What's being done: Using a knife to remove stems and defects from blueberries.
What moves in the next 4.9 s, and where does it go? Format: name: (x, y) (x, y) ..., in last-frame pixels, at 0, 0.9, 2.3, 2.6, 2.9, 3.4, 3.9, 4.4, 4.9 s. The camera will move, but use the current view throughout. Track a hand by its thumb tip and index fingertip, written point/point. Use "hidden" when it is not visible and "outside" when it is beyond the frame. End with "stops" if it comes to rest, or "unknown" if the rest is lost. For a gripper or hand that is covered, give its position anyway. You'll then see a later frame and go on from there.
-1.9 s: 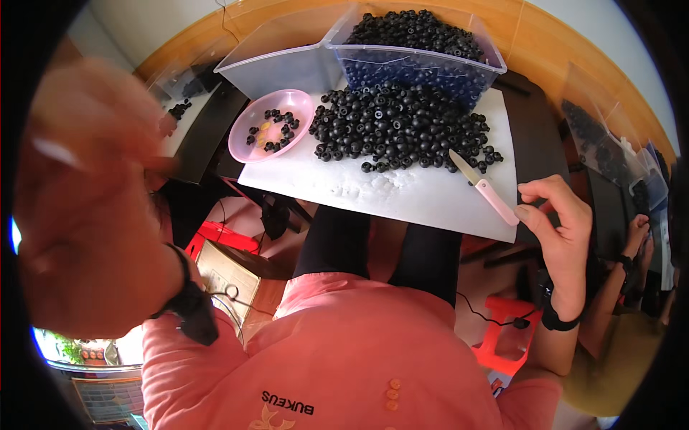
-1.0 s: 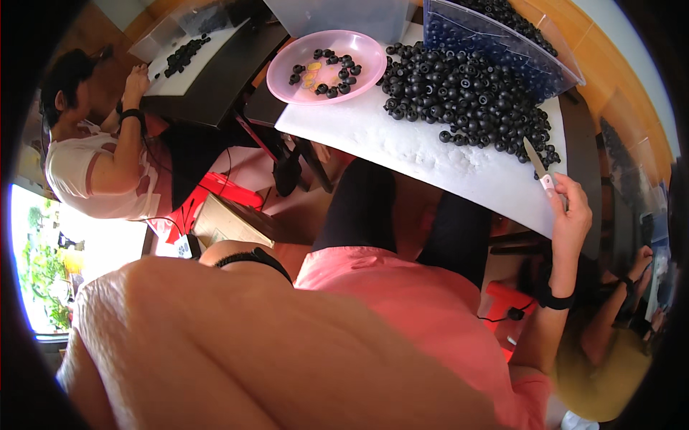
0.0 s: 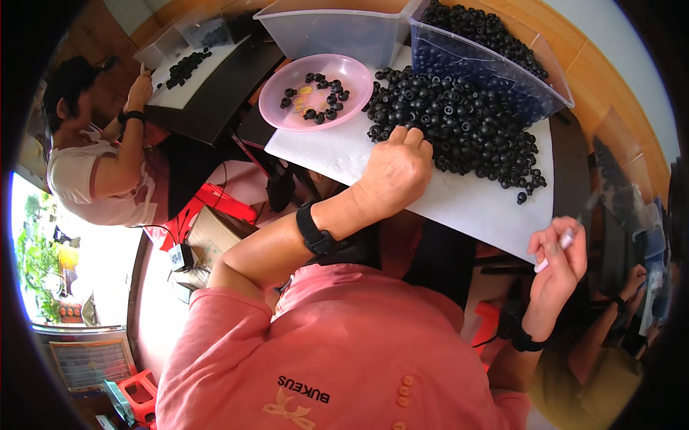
small knife with pale pink handle: (570, 234) (601, 328) (481, 173) (487, 174) (482, 177) (474, 186) (456, 175) (450, 175) (445, 175)
left hand: (423, 165)/(421, 158) (415, 167)/(413, 161) (427, 158)/(444, 171) (428, 167)/(444, 179) (433, 178)/(443, 194) (430, 165)/(441, 176) (430, 166)/(438, 175) unknown
right hand: (552, 238)/(555, 224) (594, 378)/(625, 347) (444, 187)/(452, 166) (448, 188)/(456, 174) (447, 193)/(455, 174) (475, 180)/(457, 188) (458, 167)/(450, 187) (452, 164)/(447, 190) (445, 174)/(443, 194)

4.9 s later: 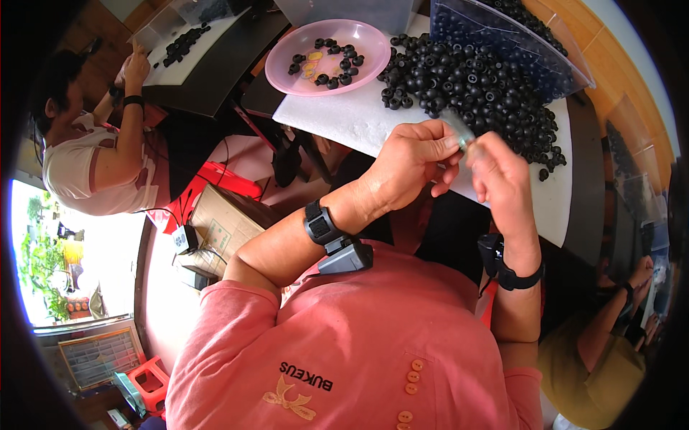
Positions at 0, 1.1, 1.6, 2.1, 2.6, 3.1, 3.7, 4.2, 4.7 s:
small knife with pale pink handle: (470, 146) (490, 145) (474, 142) (472, 147) (561, 162) (560, 183) (524, 170) (494, 150) (483, 143)
dark round blueberry: (462, 144) (460, 144) (461, 150) (463, 151) (430, 148) (465, 190) (446, 190) (431, 181) (432, 179)
dark round blueberry: hidden hidden hidden hidden (549, 166) (528, 180) (492, 172) (474, 154) (474, 153)
left hand: (456, 132)/(460, 148) (450, 134)/(460, 148) (450, 138)/(468, 150) (455, 140)/(465, 154) (454, 130)/(467, 132) (506, 168)/(505, 170) (485, 160)/(488, 168) (466, 147)/(475, 156) (466, 147)/(471, 156)
right hand: (473, 145)/(468, 166) (493, 146)/(481, 150) (479, 142)/(469, 156) (476, 147)/(468, 164) (543, 173)/(558, 170) (522, 184)/(543, 157) (479, 180)/(496, 160) (490, 159)/(495, 154) (490, 144)/(483, 153)

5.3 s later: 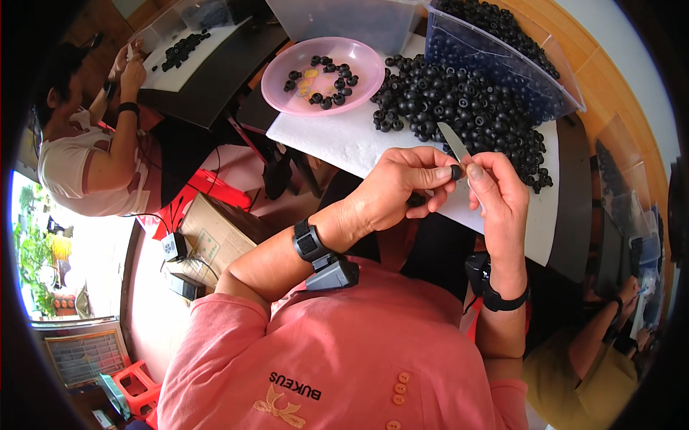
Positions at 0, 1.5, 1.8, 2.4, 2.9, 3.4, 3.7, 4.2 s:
small knife with pale pink handle: (467, 162) (462, 178) (460, 189) (465, 175) (450, 161) (449, 170) (457, 166) (453, 170)
dark round blueberry: (417, 199) (415, 200) (418, 199) (381, 169) (393, 192) (400, 194) (404, 197) (404, 198)
dark round blueberry: (455, 172) (450, 175) (455, 167) (422, 134) (434, 165) (440, 173) (446, 174) (444, 177)
left hand: (446, 167)/(454, 175) (443, 165)/(450, 173) (446, 169)/(454, 174) (410, 126)/(422, 137) (425, 155)/(432, 170) (435, 163)/(436, 176) (441, 165)/(441, 175) (438, 171)/(438, 181)
right hand: (474, 164)/(468, 169) (452, 193)/(465, 167) (445, 207)/(458, 166) (474, 171)/(457, 175) (455, 159)/(447, 179) (455, 168)/(448, 184) (464, 168)/(455, 184) (459, 173)/(450, 186)

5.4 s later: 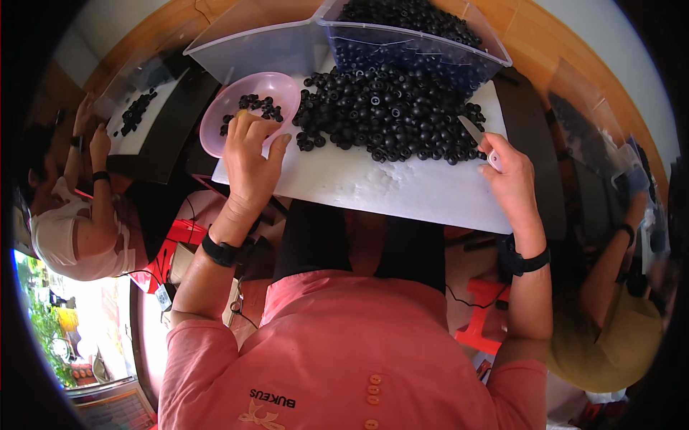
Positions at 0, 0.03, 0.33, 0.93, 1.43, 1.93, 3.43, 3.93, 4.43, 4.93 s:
small knife with pale pink handle: (486, 147) (485, 147) (499, 152) (431, 181) (424, 177) (399, 174) (400, 188) (502, 148) (494, 146) (496, 171)
dark round blueberry: (482, 156) (482, 154) (487, 151) (403, 197) (388, 189) (385, 182) (375, 176) (355, 187) (355, 191) (374, 206)
dark round blueberry: hidden hidden hidden hidden hidden hidden hidden hidden (489, 159) (484, 186)
left hand: (284, 137)/(276, 129) (285, 137)/(277, 129) (375, 199)/(376, 194) (397, 209)/(398, 190) (387, 199)/(387, 183) (377, 182)/(384, 181) (368, 173)/(377, 172) (357, 166)/(377, 168) (363, 177)/(380, 167) (394, 186)/(407, 181)
right hand: (484, 166)/(485, 139) (483, 165)/(485, 139) (485, 165)/(489, 142) (413, 179)/(407, 165) (403, 174)/(397, 168) (404, 176)/(403, 189) (399, 191)/(394, 197) (492, 164)/(498, 140) (489, 166)/(495, 152) (486, 192)/(486, 181)

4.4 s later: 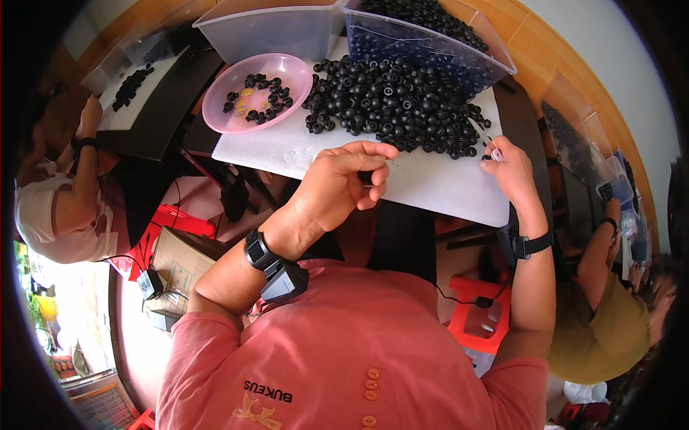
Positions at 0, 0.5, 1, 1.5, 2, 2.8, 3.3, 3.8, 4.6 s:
small knife with pale pink handle: (491, 146) (495, 169) (439, 143) (426, 142) (421, 141) (404, 140) (401, 143) (402, 147) (386, 168)
dark round blueberry: (365, 176) (383, 192) hidden hidden hidden (358, 168) (358, 172) (361, 173) hidden
dark round blueberry: (486, 158) (482, 182) (415, 156) (398, 159) (392, 159) (391, 147) (391, 151) stops
left hand: (375, 162)/(391, 155) (404, 174)/(417, 170) (404, 156)/(408, 152) (390, 159)/(394, 153) (388, 161)/(390, 151) (385, 144)/(387, 143) (385, 149)/(386, 148) (388, 150)/(387, 152) (388, 147)/(394, 145)
right hand: (485, 165)/(491, 153) (484, 187)/(485, 177) (428, 153)/(425, 140) (411, 155)/(411, 140) (402, 156)/(407, 138) (403, 150)/(406, 140) (401, 154)/(404, 140) (399, 159)/(404, 140) (387, 178)/(394, 143)

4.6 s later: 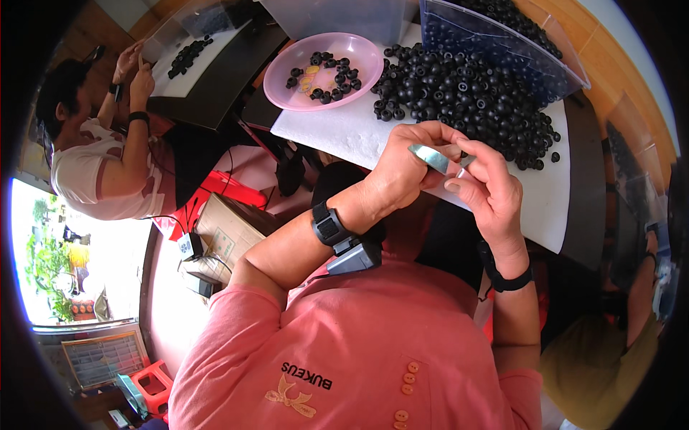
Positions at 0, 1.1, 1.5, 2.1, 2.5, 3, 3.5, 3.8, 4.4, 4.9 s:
small knife with pale pink handle: (452, 169) (521, 151) (522, 151) (508, 160) (502, 162) (507, 165) (515, 164) (513, 171) (496, 162) (504, 155)
dark round blueberry: hidden hidden hidden (478, 158) (479, 155) (491, 160) (500, 163) (495, 171) (471, 150) (483, 159)
left hand: (457, 146)/(463, 145) (376, 80)/(375, 70) (462, 136)/(465, 120) (474, 162)/(476, 149) (470, 159)/(471, 142) (487, 167)/(482, 139) (492, 171)/(489, 160) (484, 172)/(482, 164) (456, 155)/(461, 149) (474, 160)/(476, 163)
right hand: (452, 179)/(464, 143) (521, 156)/(516, 137) (528, 155)/(517, 139) (477, 174)/(492, 152) (475, 169)/(485, 147) (479, 175)/(489, 157) (493, 170)/(505, 157) (490, 180)/(498, 165) (494, 158)/(487, 139) (483, 167)/(489, 145)

